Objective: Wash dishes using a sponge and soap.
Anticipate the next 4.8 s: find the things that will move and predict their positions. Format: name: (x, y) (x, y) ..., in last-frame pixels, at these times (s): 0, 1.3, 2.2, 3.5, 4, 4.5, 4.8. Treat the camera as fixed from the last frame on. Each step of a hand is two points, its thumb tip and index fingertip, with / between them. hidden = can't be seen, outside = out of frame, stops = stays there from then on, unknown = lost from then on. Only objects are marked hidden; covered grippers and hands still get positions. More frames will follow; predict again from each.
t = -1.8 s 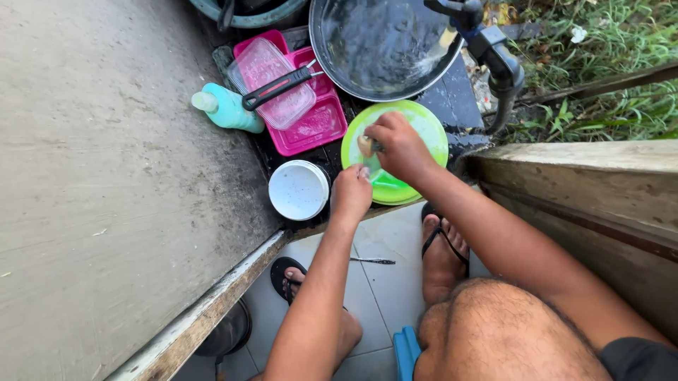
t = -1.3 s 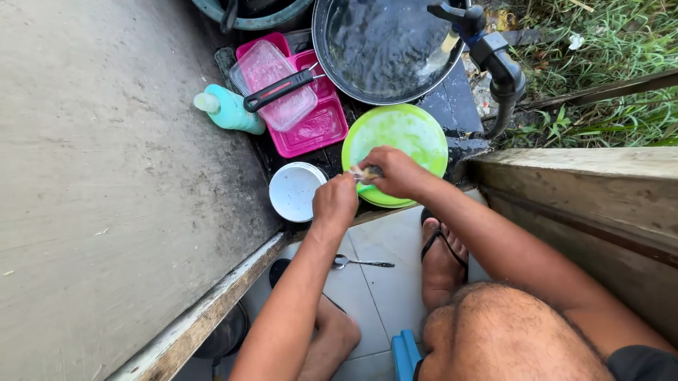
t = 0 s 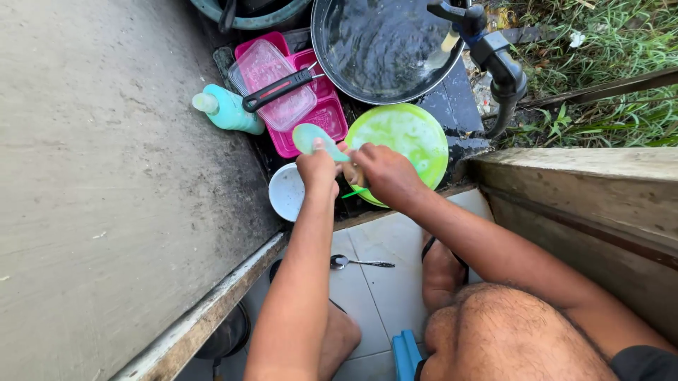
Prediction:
yellow sponge with scourer: (354, 171) (361, 157) (363, 153) (288, 188) (373, 155) (371, 162) (370, 164)
translucent pale teal rice spoon: (316, 143) (306, 130) (371, 240) stops
bright green rice spoon: (358, 192) (358, 192) (358, 192) (368, 177) (342, 176) (357, 174) (361, 177)
left hand: (322, 137)/(333, 142) (324, 128)/(336, 123) (364, 245)/(357, 242) (377, 210)/(376, 208) (365, 187)/(367, 187) stops
right hand: (361, 172)/(355, 157) (356, 166)/(357, 147) (362, 153)/(349, 134) (295, 191)/(283, 177) (380, 161)/(363, 149) (377, 161)/(371, 152) (376, 162)/(373, 154)

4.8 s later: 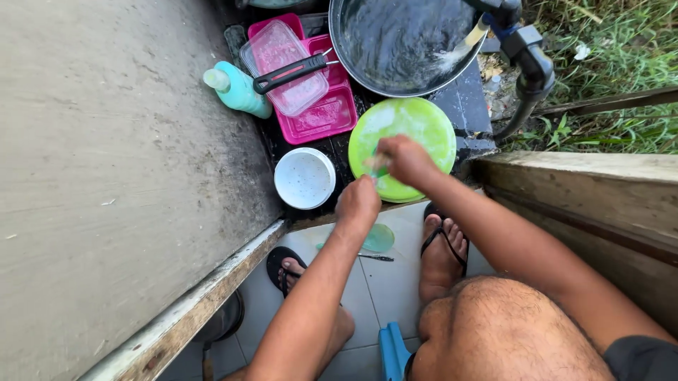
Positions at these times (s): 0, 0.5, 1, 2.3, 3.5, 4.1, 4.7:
yellow sponge with scourer: (377, 162) (393, 132) (388, 133) (378, 123) (367, 138) (407, 142) (412, 144)
bright green rice spoon: (379, 171) (385, 160) (384, 150) (395, 146) (375, 116) (413, 125) (423, 164)
black tap handle: hidden hidden hidden hidden (478, 8) (478, 8) (498, 26)
left hand: (374, 180)/(370, 186) (373, 180)/(371, 186) (373, 167)/(371, 151) (390, 171)/(390, 148) (377, 156)/(377, 141) (391, 138)/(389, 130) (517, 33)/(475, 33)
right hand: (383, 160)/(381, 152) (396, 140)/(396, 122) (392, 142)/(388, 120) (373, 127)/(384, 108) (366, 141)/(371, 117) (398, 147)/(397, 133) (394, 149)/(396, 129)

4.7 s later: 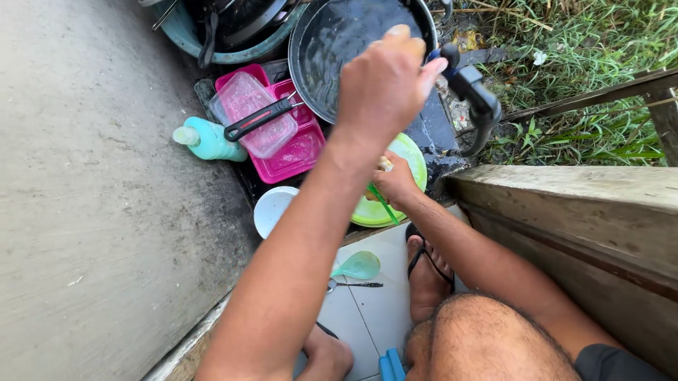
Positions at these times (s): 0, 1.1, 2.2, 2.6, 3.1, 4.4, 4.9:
yellow sponge with scourer: (383, 166) (373, 144) (348, 176) (346, 182) (370, 136) (367, 158) (362, 165)
bright green rice spoon: (379, 197) (338, 172) (335, 185) (336, 181) (348, 172) (333, 158) (332, 164)
black tap handle: (434, 58) (414, 63) stops
left hand: (447, 68)/(411, 70) (336, 199)/(330, 198) (329, 199)/(328, 203) (327, 200)/(326, 204) (331, 203)/(331, 207) (336, 186)/(342, 182) (332, 167)/(327, 164)
right hand: (366, 173)/(366, 154) (358, 154)/(368, 131) (343, 186)/(343, 183) (352, 185)/(344, 182) (371, 142)/(373, 130) (363, 134)/(360, 134) (343, 182)/(336, 167)

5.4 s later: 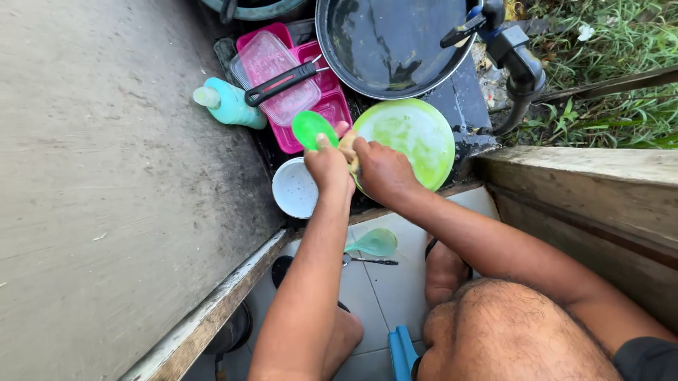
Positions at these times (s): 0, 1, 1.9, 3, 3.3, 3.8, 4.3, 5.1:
yellow sponge with scourer: (350, 151) (383, 154) (386, 142) (292, 198) (292, 198) (292, 198) (292, 198) (284, 193)
translucent pale teal rice spoon: (374, 243) (374, 243) (374, 243) (369, 245) (374, 229) (393, 194) (368, 221) (366, 244)
bright green rice spoon: (315, 131) (314, 101) (375, 249) (371, 249) (376, 232) (399, 194) (372, 222) (366, 244)
metal spoon: (369, 260) (369, 260) (369, 260) (347, 268) (342, 279) (333, 256) (341, 267) (341, 280)
left hand: (320, 131)/(329, 124) (318, 117)/(328, 118) (355, 245)/(357, 241) (342, 260)/(334, 258) (345, 258)/(325, 254) (345, 253)/(322, 239) (340, 233)/(342, 231) (340, 255)/(334, 247)
right hand: (360, 167)/(362, 153) (368, 168)/(374, 162) (369, 146)/(374, 123) (379, 241)/(374, 231) (389, 214)/(375, 215) (405, 181)/(385, 173) (363, 208)/(362, 206) (296, 209)/(270, 199)

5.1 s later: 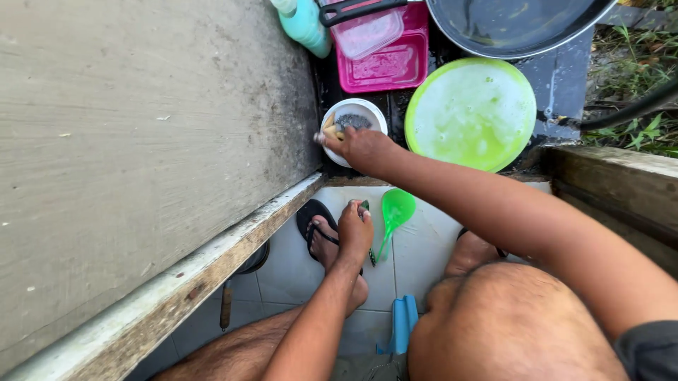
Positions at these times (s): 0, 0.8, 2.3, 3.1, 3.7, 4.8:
yellow sponge with scourer: (337, 129) (359, 128) (457, 102) (424, 130) (471, 126) (466, 131)
translucent pale teal rice spoon: (396, 210) (395, 201) (428, 117) (436, 85) (460, 95) (471, 104)
bright green rice spoon: (396, 210) (395, 201) (421, 104) (435, 85) (458, 90) (472, 95)
metal spoon: (368, 235) (431, 245) stops
left hand: (366, 212)/(362, 203) (387, 224)/(377, 216) (414, 139)/(408, 147) (422, 128)/(411, 130) (443, 127)/(437, 150) (446, 132)/(439, 129)
right hand: (344, 150)/(321, 131) (372, 128)/(360, 122) (453, 116)/(447, 107) (432, 128)/(433, 122) (466, 102)/(446, 98) (455, 100)/(439, 99)

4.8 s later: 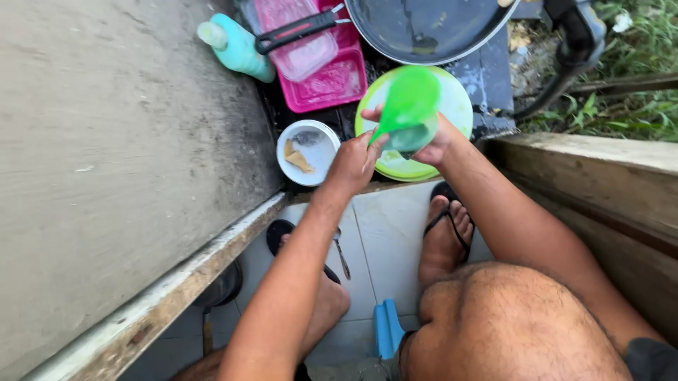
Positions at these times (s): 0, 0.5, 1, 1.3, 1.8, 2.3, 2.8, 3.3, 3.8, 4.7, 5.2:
yellow sponge with scourer: (411, 135) (402, 131) (390, 174) (421, 122) (300, 152) (318, 161) stops
translucent pale teal rice spoon: (409, 110) (396, 92) (307, 78) (375, 206) (381, 233) stops
bright green rice spoon: (408, 102) (399, 88) (306, 76) (375, 206) (382, 232) stops
lime green plate: (415, 123) (415, 123) (415, 123) (415, 123) (415, 123) (410, 121) (411, 122) (420, 117) (423, 112) (405, 127) (398, 128)
lime green plate: hidden hidden hidden hidden hidden hidden hidden (412, 174) (425, 133) (417, 132) (433, 121)
left hand: (390, 141)/(386, 138) (392, 166)/(386, 149) (308, 86)/(331, 98) (366, 213)/(365, 206) (377, 202)/(364, 180) (377, 152)/(358, 138) (377, 149)/(356, 143) (384, 142)/(366, 135) (394, 131)/(377, 124) (364, 145)/(348, 129) (368, 149)/(350, 142)
right hand: (395, 108)/(380, 110) (378, 129)/(378, 129) (381, 189)/(376, 188) (413, 127)/(393, 117) (305, 175)/(301, 168) (453, 113)/(466, 92) (458, 114)/(468, 106) (415, 131)/(416, 124) (400, 141)/(400, 137) (464, 118)/(462, 107) (462, 112)/(472, 95)

